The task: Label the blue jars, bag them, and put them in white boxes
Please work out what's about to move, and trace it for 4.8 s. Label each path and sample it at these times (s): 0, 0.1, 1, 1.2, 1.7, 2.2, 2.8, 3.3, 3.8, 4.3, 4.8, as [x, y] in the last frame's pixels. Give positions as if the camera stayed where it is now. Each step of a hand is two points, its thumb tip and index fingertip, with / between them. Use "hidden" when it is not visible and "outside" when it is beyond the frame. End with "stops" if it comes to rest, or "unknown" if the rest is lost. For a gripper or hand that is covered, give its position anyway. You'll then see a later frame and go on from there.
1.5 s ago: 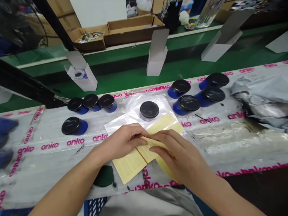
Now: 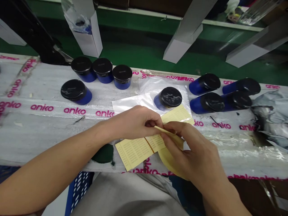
blue jar with black lid: [169, 98] [169, 98] [169, 98] [169, 98] [169, 98] [167, 98] [156, 113] [158, 113] [159, 114] [160, 114] [161, 113]
left hand: [160, 131]/[161, 134] [157, 131]/[162, 135] [161, 139]/[162, 135] [162, 139]/[162, 135] [158, 134]/[161, 135] [155, 111]/[156, 100] [156, 115]/[171, 100] [158, 115]/[175, 100] [159, 115]/[178, 100] [150, 116]/[180, 99] [165, 115]/[180, 99]
right hand: [166, 133]/[163, 129] [166, 133]/[161, 129] [167, 132]/[165, 136] [168, 133]/[164, 134] [167, 130]/[166, 132] [166, 108]/[187, 70] [188, 129]/[171, 122] [185, 126]/[161, 121] [184, 126]/[160, 117] [186, 130]/[161, 117] [186, 129]/[163, 119]

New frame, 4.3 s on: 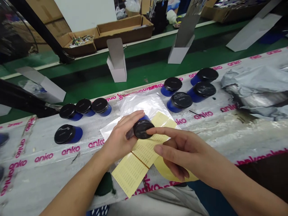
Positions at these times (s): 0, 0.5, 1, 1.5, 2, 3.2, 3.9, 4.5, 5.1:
blue jar with black lid: [143, 127] [143, 127] [142, 127] [137, 114] [139, 102] [139, 102] [139, 102] [139, 102] [141, 100]
clear plastic bag: hidden hidden hidden [127, 135] [122, 131] [133, 132] [133, 127] [144, 109] [142, 102]
left hand: [133, 133]/[147, 113] [142, 130]/[148, 113] [141, 130]/[146, 114] [124, 121]/[124, 112] [113, 122]/[122, 121] [129, 119]/[123, 116] [124, 115]/[119, 112] [135, 97]/[135, 99] [129, 100]/[136, 94]
right hand: [149, 143]/[142, 131] [150, 142]/[143, 133] [147, 126]/[142, 121] [140, 121]/[132, 106] [127, 121]/[123, 105] [136, 122]/[135, 124] [136, 121]/[144, 123] [156, 95]/[152, 101] [155, 100]/[142, 93]

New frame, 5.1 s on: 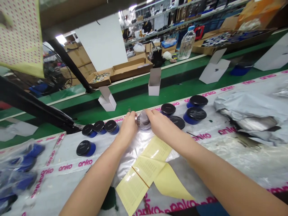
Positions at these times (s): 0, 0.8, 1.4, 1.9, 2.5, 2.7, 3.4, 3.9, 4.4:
blue jar with black lid: [144, 121] [138, 128] [136, 133] [132, 132] [117, 110] [125, 110] [134, 106] [86, 98] [92, 105]
clear plastic bag: [144, 123] [134, 132] [124, 138] [117, 138] [93, 115] [105, 115] [113, 113] [68, 102] [79, 110]
clear plastic bag: hidden hidden hidden hidden [128, 129] [134, 129] [137, 162] [136, 156] [138, 159]
left hand: [134, 122]/[139, 117] [130, 125]/[133, 121] [125, 129]/[130, 124] [120, 124]/[123, 120] [123, 124]/[117, 122] [131, 128]/[121, 119] [131, 150]/[131, 144] [129, 146]/[130, 141] [128, 143]/[130, 139]
right hand: [154, 122]/[144, 116] [137, 125]/[136, 121] [130, 134]/[133, 123] [129, 142]/[125, 119] [109, 118]/[114, 114] [117, 120]/[122, 116] [126, 106]/[128, 104] [85, 102]/[80, 95] [94, 115]/[91, 107]

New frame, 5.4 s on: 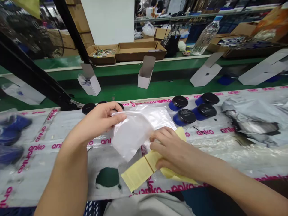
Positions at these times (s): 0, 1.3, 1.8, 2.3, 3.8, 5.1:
yellow label sheets: [153, 162] [156, 148] stops
clear plastic bag: [130, 133] [147, 126] [148, 130] [145, 122] [143, 126] [170, 122]
left hand: [128, 115]/[122, 118] [144, 131]/[145, 121] [144, 139]/[159, 120] [135, 128]/[139, 118] [150, 128]/[150, 133] [149, 117]/[151, 118]
right hand: [155, 161]/[157, 157] [153, 131]/[142, 121] [147, 135]/[141, 127] [155, 119]/[152, 115] [146, 126]/[141, 124] [154, 114]/[149, 111]

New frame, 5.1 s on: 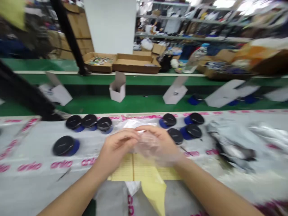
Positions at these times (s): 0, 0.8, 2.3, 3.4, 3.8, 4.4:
blue jar with black lid: [105, 125] [105, 125] [108, 128] [111, 118] [100, 85] [96, 89]
clear plastic bag: [155, 147] [147, 138] [108, 126] [111, 117] [100, 84] [95, 89]
left hand: [135, 139]/[137, 140] [129, 134]/[121, 137] [103, 132]/[101, 129] [85, 119]/[90, 116] [111, 132]/[118, 130] [118, 137]/[121, 135]
right hand: [140, 138]/[136, 133] [155, 135]/[156, 132] [110, 136]/[103, 123] [106, 120]/[105, 114] [94, 87]/[96, 81] [99, 103]/[92, 90]

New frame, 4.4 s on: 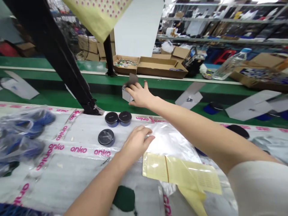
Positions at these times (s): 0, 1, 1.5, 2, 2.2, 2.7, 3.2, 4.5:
blue jar with black lid: [128, 89] [120, 86] stops
blue jar with black lid: [125, 119] [125, 119] [125, 119] [125, 119] [125, 119] [125, 119] [125, 119] [139, 125]
clear plastic bag: [126, 89] [119, 85] stops
clear plastic bag: [164, 139] [162, 137] [179, 134] [163, 138] [161, 140] [165, 142] [134, 119] [140, 125]
left hand: [152, 137]/[154, 136] [159, 142]/[152, 146] [161, 134]/[159, 120] [164, 133]/[154, 138] [157, 126]/[146, 137] [159, 130]/[153, 135] [129, 124]/[125, 124] [131, 132]/[133, 125]
right hand: [131, 103]/[126, 90] [168, 133]/[164, 137] [186, 124]/[186, 127] [163, 131]/[163, 134] [162, 128]/[161, 131] [155, 118]/[158, 121] [123, 107]/[122, 104] [141, 131]/[136, 116]

